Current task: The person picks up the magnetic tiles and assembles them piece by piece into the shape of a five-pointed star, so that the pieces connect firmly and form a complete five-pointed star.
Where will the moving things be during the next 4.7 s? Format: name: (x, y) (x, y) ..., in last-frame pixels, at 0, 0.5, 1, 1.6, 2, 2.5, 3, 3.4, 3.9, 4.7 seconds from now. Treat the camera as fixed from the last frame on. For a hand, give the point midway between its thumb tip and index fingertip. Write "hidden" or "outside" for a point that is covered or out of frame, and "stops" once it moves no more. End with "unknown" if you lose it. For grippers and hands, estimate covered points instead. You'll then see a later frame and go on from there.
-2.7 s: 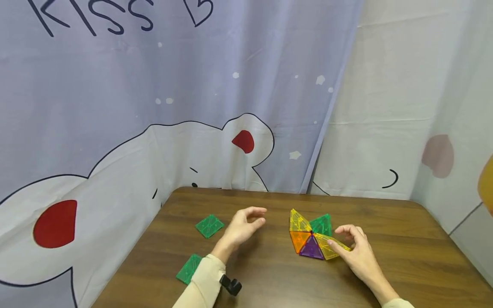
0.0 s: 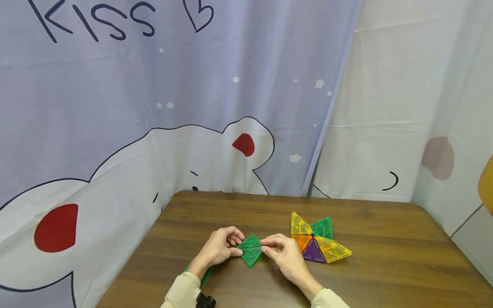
green magnetic tile pair: (250, 250) (255, 241) (262, 238) (279, 238) (287, 239) (287, 239) (286, 237) (292, 227) (294, 225) (295, 224)
left hand: (241, 244) (242, 235) (247, 234) (264, 233) (272, 232) (271, 230) (272, 234) (278, 230) (277, 230) (205, 242)
right hand: (258, 245) (264, 236) (294, 221) (328, 231) (321, 234) (322, 229) (323, 228) (329, 231) (329, 228) (300, 212)

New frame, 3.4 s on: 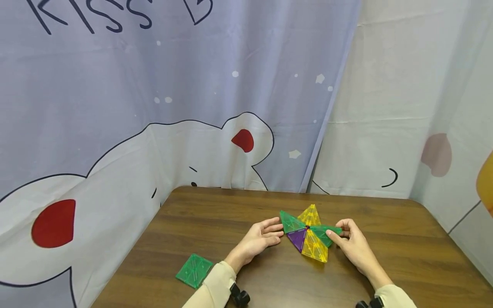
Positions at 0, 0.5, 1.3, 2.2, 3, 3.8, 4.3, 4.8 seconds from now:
green magnetic tile pair: (195, 271) (195, 271) (195, 271) (222, 255) (254, 250) (256, 254) (255, 250) (252, 250)
left hand: (277, 226) (276, 226) (204, 238) (219, 251) (242, 248) (245, 249) (240, 239) (238, 241)
right hand: (327, 228) (328, 224) (299, 208) (258, 241) (260, 249) (261, 245) (262, 243) (261, 235)

